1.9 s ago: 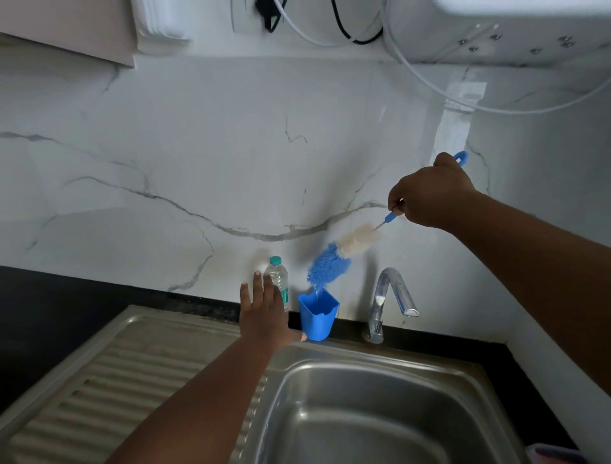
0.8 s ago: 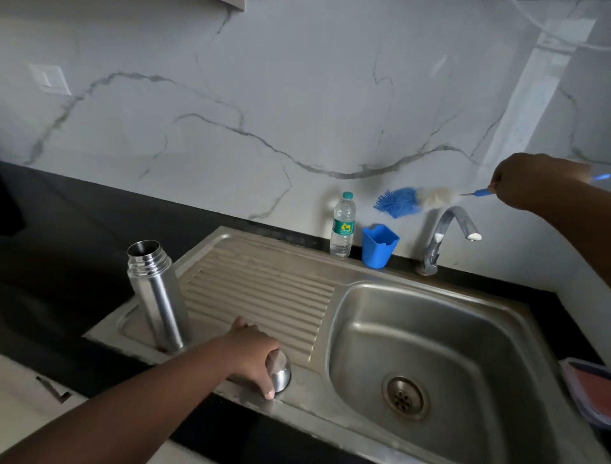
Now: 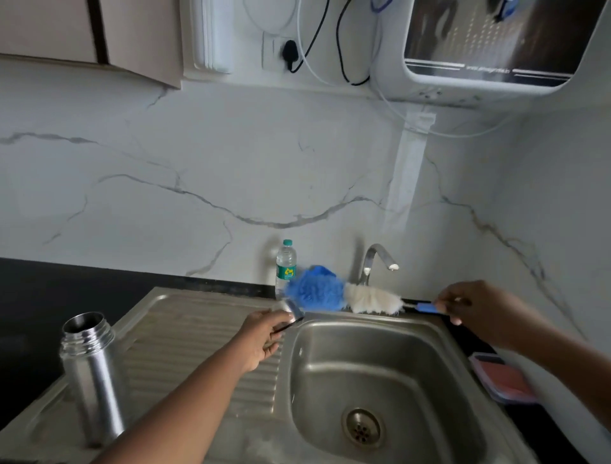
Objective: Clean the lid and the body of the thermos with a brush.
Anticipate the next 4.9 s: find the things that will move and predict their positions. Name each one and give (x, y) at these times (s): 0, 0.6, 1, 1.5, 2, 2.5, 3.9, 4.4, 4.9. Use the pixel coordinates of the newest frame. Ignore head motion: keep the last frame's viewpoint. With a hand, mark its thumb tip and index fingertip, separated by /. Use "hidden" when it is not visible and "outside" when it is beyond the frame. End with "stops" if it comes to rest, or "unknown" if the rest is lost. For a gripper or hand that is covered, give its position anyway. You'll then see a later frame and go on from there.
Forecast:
blue and white bottle brush: (373, 299) (377, 302) (378, 295) (358, 287) (342, 286) (385, 297) (416, 330) (411, 344) (410, 347)
steel thermos cup lid: (286, 313) (314, 301) (313, 297) (299, 287) (296, 286) (333, 290) (352, 315) (346, 317) (343, 322)
left hand: (293, 320)/(287, 320) (306, 279)/(319, 291) (302, 273)/(311, 291) (289, 263)/(301, 280) (286, 264)/(301, 274) (319, 276)/(337, 292) (352, 295)/(356, 304) (338, 305)/(352, 319) (335, 310)/(349, 321)
right hand: (443, 309)/(434, 309) (424, 324)/(409, 318) (419, 316)/(404, 311) (391, 312)/(381, 310) (379, 312)/(368, 308) (419, 328)/(412, 325) (455, 360)/(449, 361) (452, 377)/(451, 388) (452, 384)/(448, 393)

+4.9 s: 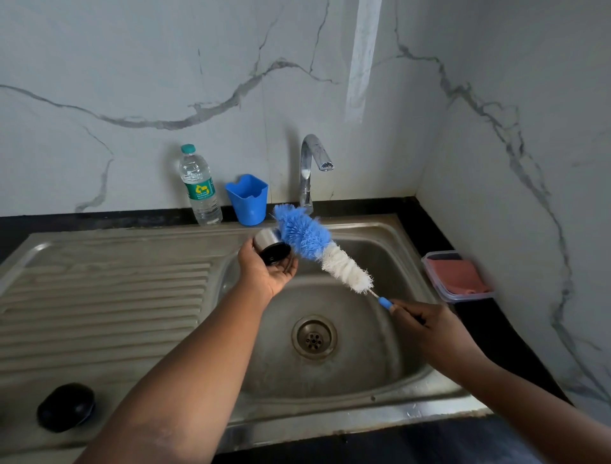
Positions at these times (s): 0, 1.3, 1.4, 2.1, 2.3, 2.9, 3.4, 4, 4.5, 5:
blue and white bottle brush: (347, 269) (346, 266) (339, 271) (353, 264) (358, 274) (344, 280) (332, 276) (330, 288) (333, 292) (281, 288)
steel thermos cup lid: (272, 246) (274, 255) (273, 261) (286, 257) (273, 258) (274, 255) (275, 250) (272, 250) (236, 249) (177, 320)
left hand: (259, 233)/(282, 242) (266, 236)/(277, 241) (270, 239)/(279, 240) (278, 238)/(290, 247) (269, 239)/(274, 249) (274, 236)/(284, 251) (275, 226)/(280, 252) (275, 235)/(274, 247) (248, 240)/(221, 241) (210, 326)/(160, 303)
right hand: (394, 308)/(389, 316) (391, 304)/(381, 298) (390, 308)/(378, 299) (398, 304)/(385, 302) (407, 316)/(394, 308) (396, 316)/(383, 300) (387, 310)/(377, 289) (385, 313)/(372, 314) (390, 310)/(381, 321) (334, 301)/(327, 307)

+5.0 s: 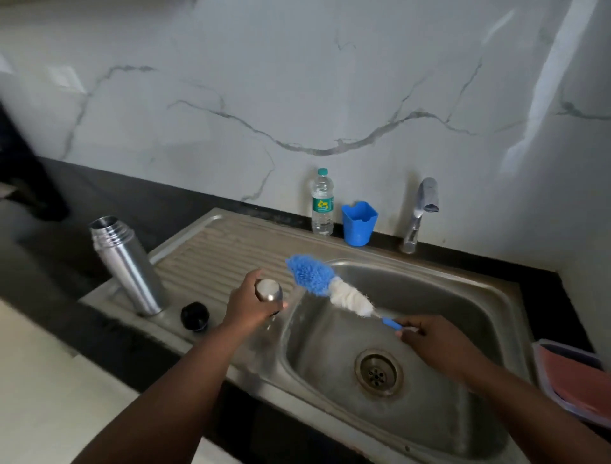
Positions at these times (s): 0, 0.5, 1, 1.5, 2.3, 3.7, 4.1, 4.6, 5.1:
blue and white bottle brush: (350, 298) (286, 316) (277, 307) (285, 292) (431, 295) (390, 283) (385, 290) (383, 287) (393, 294)
steel thermos cup lid: (269, 293) (235, 333) (230, 328) stops
black thermos stopper: (195, 317) (195, 317) (195, 317) (222, 267) (355, 259) (338, 245) (337, 257) (338, 265) (342, 264)
left hand: (288, 307)/(264, 277) (252, 350)/(238, 318) (206, 307)/(176, 287) (238, 267)/(231, 268) (348, 248)/(363, 246) (333, 233)/(351, 239) (340, 240)/(349, 245) (340, 244)/(350, 245) (342, 249)/(357, 249)
right hand: (395, 331)/(385, 333) (332, 340)/(323, 335) (319, 336)/(312, 329) (325, 342)/(316, 332) (479, 352)/(468, 335) (421, 338)/(413, 322) (421, 341)/(413, 326) (426, 338)/(419, 324) (432, 347)/(427, 327)

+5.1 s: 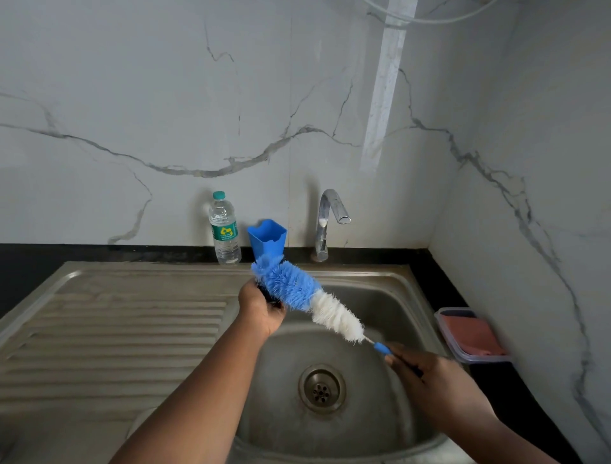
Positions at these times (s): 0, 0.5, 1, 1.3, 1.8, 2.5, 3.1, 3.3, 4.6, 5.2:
blue and white bottle brush: (337, 317) (354, 321) (346, 312) (339, 309) (339, 317) (351, 296) (344, 315) (327, 320) (91, 407) (107, 398)
black thermos stopper: (269, 295) (265, 285) (271, 283) (278, 290) (275, 298) (274, 281) (258, 298) (241, 322) (60, 444) (60, 444)
left hand: (265, 278)/(280, 273) (262, 265)/(273, 284) (272, 260)/(286, 274) (283, 262)/(294, 273) (281, 262)/(292, 270) (291, 297)/(278, 271) (284, 307)/(265, 286) (268, 326)/(238, 315) (55, 440)/(23, 421) outside
right hand: (386, 357)/(377, 340) (403, 356)/(392, 345) (392, 357)/(382, 338) (386, 352)/(380, 335) (387, 361)/(385, 335) (398, 339)/(387, 324) (396, 349)/(383, 337) (379, 353)/(366, 339) (157, 424)/(150, 412) (173, 438)/(153, 428)

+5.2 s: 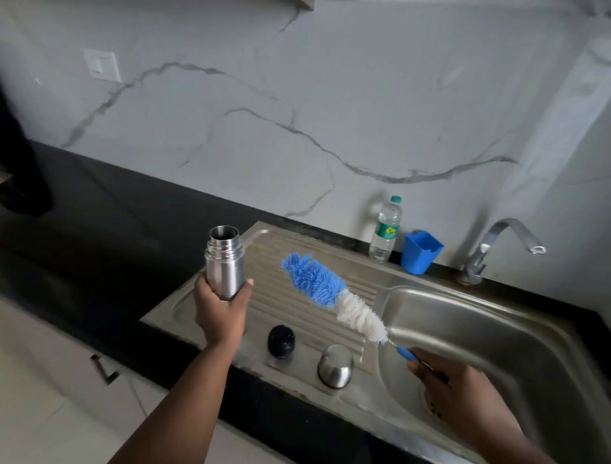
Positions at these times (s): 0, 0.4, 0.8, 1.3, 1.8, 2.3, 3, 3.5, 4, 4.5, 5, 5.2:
blue and white bottle brush: (362, 317) (517, 272) (564, 286) (598, 311) (562, 293) (532, 306) (515, 293) (510, 275) (518, 279) (500, 297) (475, 281) (458, 263)
steel thermos body: (225, 273) (328, 256) (373, 245) (407, 265) (418, 242) (422, 238) (421, 232) (418, 226) (422, 234) (418, 236) (388, 231) (364, 225)
left hand: (253, 280)/(215, 271) (341, 277)/(324, 240) (388, 267)/(375, 226) (403, 295)/(422, 253) (416, 265)/(434, 223) (441, 215)/(426, 226) (434, 214)/(430, 224) (444, 209)/(436, 231) (447, 219)/(434, 240) (433, 229)/(433, 234) (405, 216)/(403, 226) (376, 211)/(379, 220)
right hand: (407, 363)/(398, 349) outside/(599, 313) outside outside outside (597, 353)/(574, 348) (566, 322)/(552, 324) (562, 305)/(540, 301) (580, 311)/(555, 297) (557, 334)/(534, 336) (532, 313)/(514, 317) (512, 292)/(501, 300)

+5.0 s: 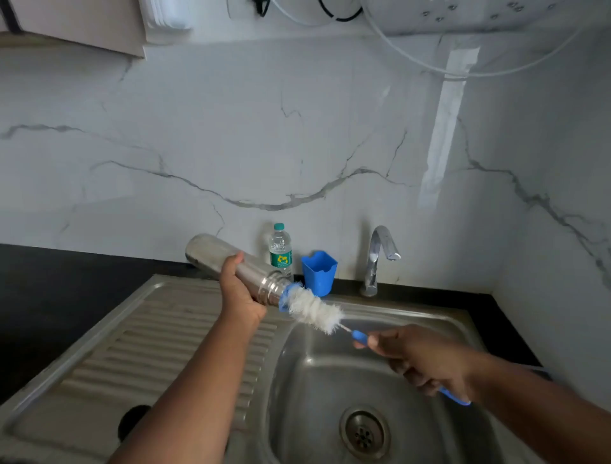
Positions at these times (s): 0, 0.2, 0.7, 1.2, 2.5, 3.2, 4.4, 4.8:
blue and white bottle brush: (314, 310) (292, 296) (282, 282) (365, 257) (367, 313) (359, 290) (376, 307) (383, 308)
steel thermos body: (239, 270) (221, 267) (232, 264) (216, 278) (253, 272) (253, 264) (263, 267) (269, 265)
left hand: (250, 251)/(259, 261) (230, 250)/(240, 257) (234, 239)/(250, 248) (222, 248)/(233, 261) (266, 258)/(290, 259) (261, 244)/(273, 251) (262, 245)/(277, 254) (253, 247)/(281, 251)
right hand: (367, 333)/(356, 340) (341, 317)/(334, 327) (334, 303)/(330, 286) (443, 289)/(431, 256) (444, 348)/(423, 328) (424, 333)/(409, 309) (445, 359)/(430, 334) (441, 357)/(426, 337)

